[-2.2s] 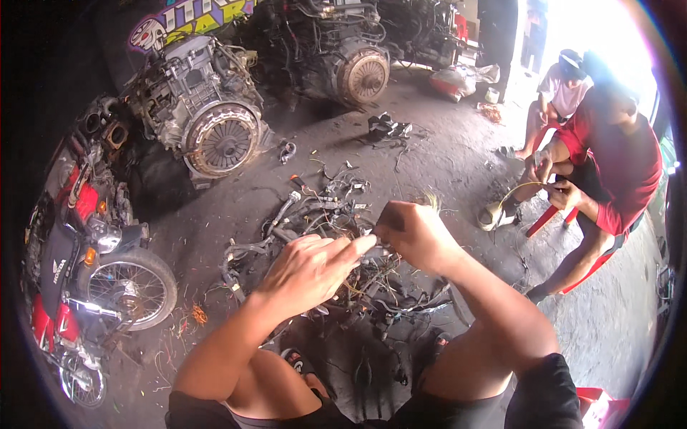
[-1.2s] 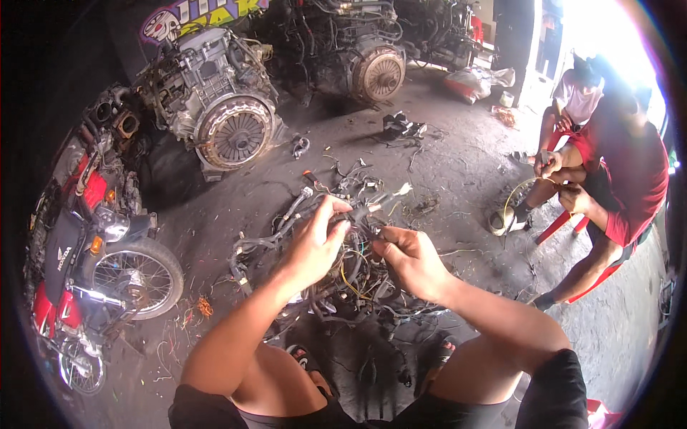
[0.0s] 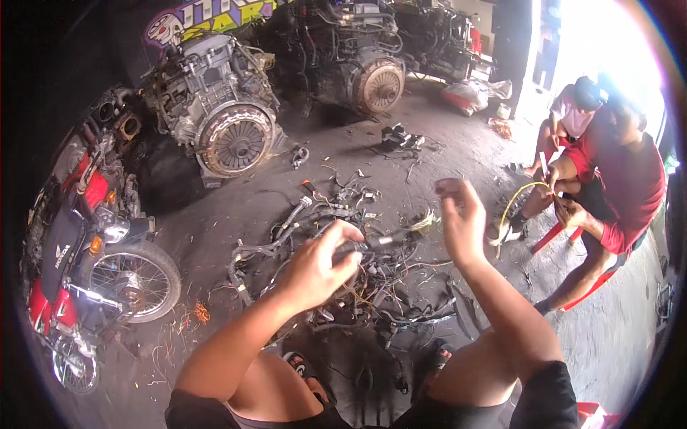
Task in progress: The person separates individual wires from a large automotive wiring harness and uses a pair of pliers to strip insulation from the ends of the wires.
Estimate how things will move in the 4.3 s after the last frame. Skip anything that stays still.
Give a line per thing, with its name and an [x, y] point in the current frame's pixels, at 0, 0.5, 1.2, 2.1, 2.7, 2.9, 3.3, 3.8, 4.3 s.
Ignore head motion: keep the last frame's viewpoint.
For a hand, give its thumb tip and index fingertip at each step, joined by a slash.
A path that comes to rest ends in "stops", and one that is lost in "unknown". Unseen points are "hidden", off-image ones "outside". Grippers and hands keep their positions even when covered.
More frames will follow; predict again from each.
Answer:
sleeved harness branch with green and yellow wires: [365, 246] [364, 228] [328, 218] [382, 236] [383, 233] [383, 233] [382, 232] [377, 235] [378, 238]
left hand: [353, 258]/[354, 241] [355, 236]/[350, 225] [316, 235]/[306, 214] [362, 253]/[357, 244] [366, 259]/[359, 250] [363, 258]/[358, 241] [357, 254]/[358, 237] [360, 251]/[358, 250] [364, 255]/[362, 244]
right hand: [443, 195]/[438, 187] [362, 247]/[355, 243] [399, 276]/[406, 276] [401, 230]/[385, 225] [401, 232]/[386, 224] [402, 230]/[386, 222] [405, 230]/[386, 220] [394, 234]/[387, 239] [394, 253]/[398, 234]

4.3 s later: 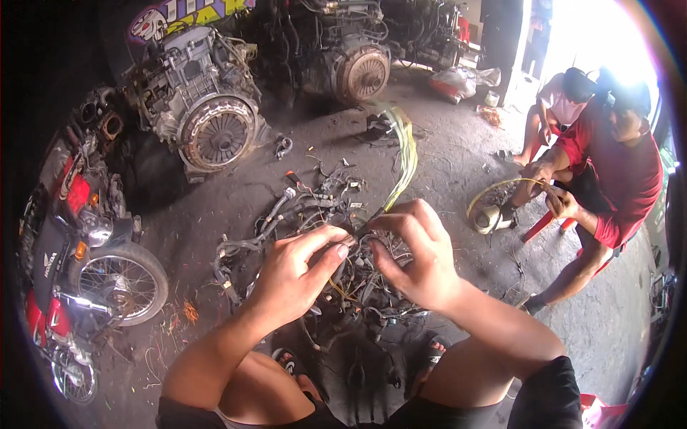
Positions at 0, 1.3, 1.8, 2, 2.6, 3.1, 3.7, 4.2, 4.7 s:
sleeved harness branch with green and yellow wires: [360, 232] [361, 268] [361, 255] [358, 236] [363, 230] [365, 242] [361, 257] [388, 271] [351, 229]
left hand: [345, 250]/[342, 238] [347, 281]/[349, 271] [342, 269]/[341, 261] [338, 250]/[337, 246] [348, 247]/[348, 236] [350, 256]/[349, 248] [353, 268]/[346, 258] [359, 279]/[363, 264] [329, 246]/[327, 239]
right hand: [378, 246]/[381, 227] [373, 270]/[377, 258] [416, 227]/[413, 218] [365, 261]/[366, 260] [366, 236]/[376, 239] [382, 231]/[389, 228] [368, 253]/[379, 246] [386, 232]/[395, 231] [416, 220]/[411, 209]

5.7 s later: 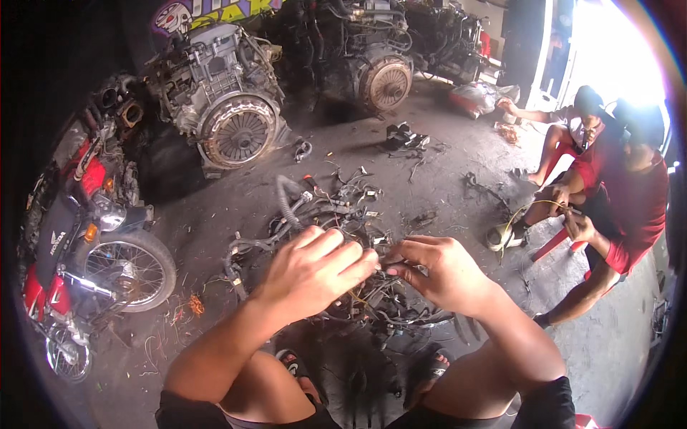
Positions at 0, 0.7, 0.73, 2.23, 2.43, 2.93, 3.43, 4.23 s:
sleeved harness branch with green and yellow wires: [382, 262] [386, 291] [386, 291] [381, 290] [379, 281] [379, 293] [375, 331] [329, 364]
left hand: [358, 272]/[372, 257] [359, 295]/[375, 285] [357, 295]/[373, 284] [358, 297]/[366, 285] [354, 285]/[360, 273] [356, 290]/[369, 281] [351, 331]/[355, 324] [308, 355]/[316, 353]
right hand: [396, 273]/[394, 259] [402, 305]/[402, 289] [400, 303]/[401, 288] [392, 295]/[395, 284] [402, 284]/[402, 272] [397, 302]/[389, 298] [392, 343]/[387, 323] [361, 384]/[356, 369]

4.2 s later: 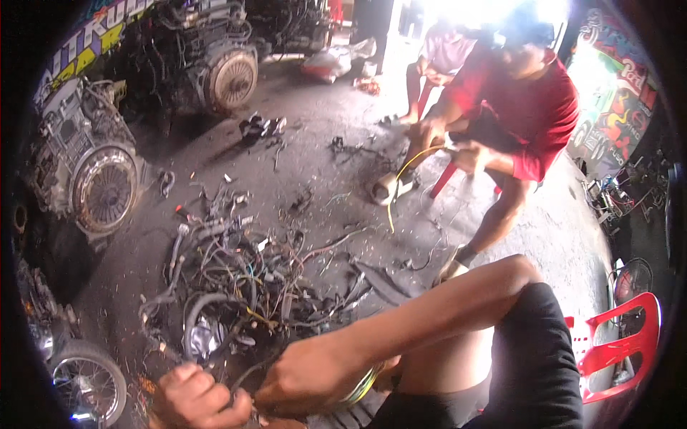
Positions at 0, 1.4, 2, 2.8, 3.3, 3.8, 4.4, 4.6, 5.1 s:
sleeved harness branch with green and yellow wires: [255, 408] [272, 424] [247, 365] [311, 262] [286, 272] [275, 277] [273, 268] [291, 259] [278, 243]
flat metal knife blade: hidden hidden hidden hidden hidden hidden [186, 288] [195, 274] [163, 256]
left hand: [234, 406]/[237, 404] outside [248, 387]/[235, 387] [201, 320]/[192, 317] [210, 325]/[203, 320] [214, 319]/[209, 315] [189, 294]/[185, 292] [191, 281]/[198, 281] [150, 258]/[161, 252]
right hand: [296, 415]/[284, 401] outside [300, 361]/[297, 346] [311, 254]/[304, 259] [289, 292]/[289, 280] [288, 300]/[279, 286] [277, 281]/[279, 273] [291, 277]/[290, 259] [273, 265]/[268, 247]

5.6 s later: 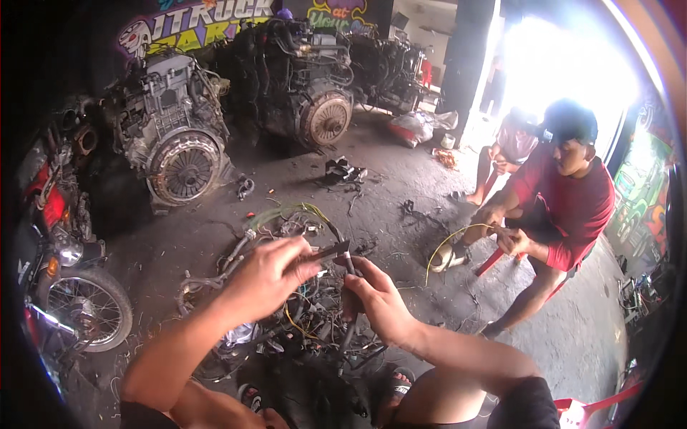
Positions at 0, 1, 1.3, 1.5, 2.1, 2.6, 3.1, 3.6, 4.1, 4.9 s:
sleeved harness branch with green and yellow wires: [350, 266] [333, 280] [334, 279] [335, 279] [334, 283] [338, 283] [332, 285] [335, 287] stops
flat metal knife blade: [325, 253] [329, 295] [328, 294] [327, 292] [330, 296] [334, 297] [331, 300] [331, 301] [331, 301] [334, 306]
left hand: [317, 266]/[305, 255] [317, 313]/[307, 295] [320, 311]/[311, 293] [319, 308]/[309, 290] [319, 311]/[309, 295] [315, 316]/[307, 297] [320, 316]/[311, 298] [321, 316]/[312, 300] [322, 316]/[313, 297] [322, 321]/[315, 304]
right hand: [346, 279]/[339, 264] [332, 307]/[325, 284] [331, 306]/[326, 290] [331, 304]/[327, 290] [331, 306]/[327, 284] [333, 310]/[330, 286] [332, 310]/[329, 287] [332, 313]/[330, 287] [332, 314]/[329, 298] [333, 318]/[329, 285]

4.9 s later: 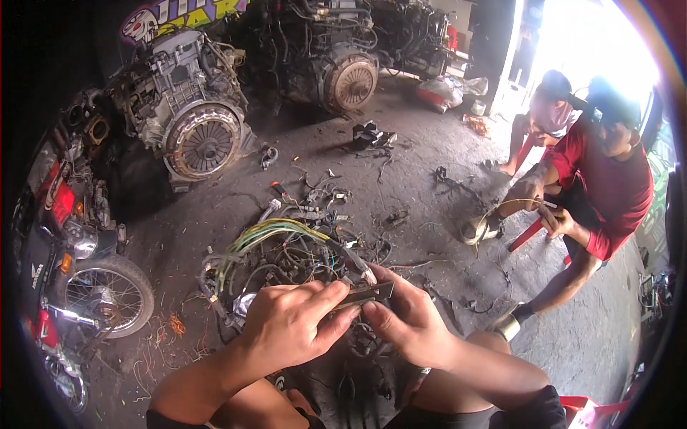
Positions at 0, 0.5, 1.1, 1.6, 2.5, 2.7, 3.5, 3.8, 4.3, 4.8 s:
sleeved harness branch with green and yellow wires: [368, 276] [366, 275] [369, 275] [371, 266] [343, 266] [345, 269] stops
flat metal knife blade: [365, 295] [363, 293] [366, 294] [360, 278] [308, 236] [312, 239] [313, 246] [310, 247] [310, 247] [306, 241]
left hand: [351, 312]/[343, 293] [351, 310]/[343, 291] [354, 311]/[345, 290] [349, 294]/[338, 276] [335, 258]/[334, 255] [337, 262]/[335, 258] [339, 269]/[333, 263] stops
right hand: [363, 311]/[359, 269] [364, 306]/[360, 275] [366, 308]/[362, 274] [365, 290]/[365, 279] [359, 300]/[359, 289] [356, 303]/[361, 292] [354, 306]/[357, 296] [356, 304]/[360, 295] [354, 304]/[359, 294] [361, 298]/[361, 287]

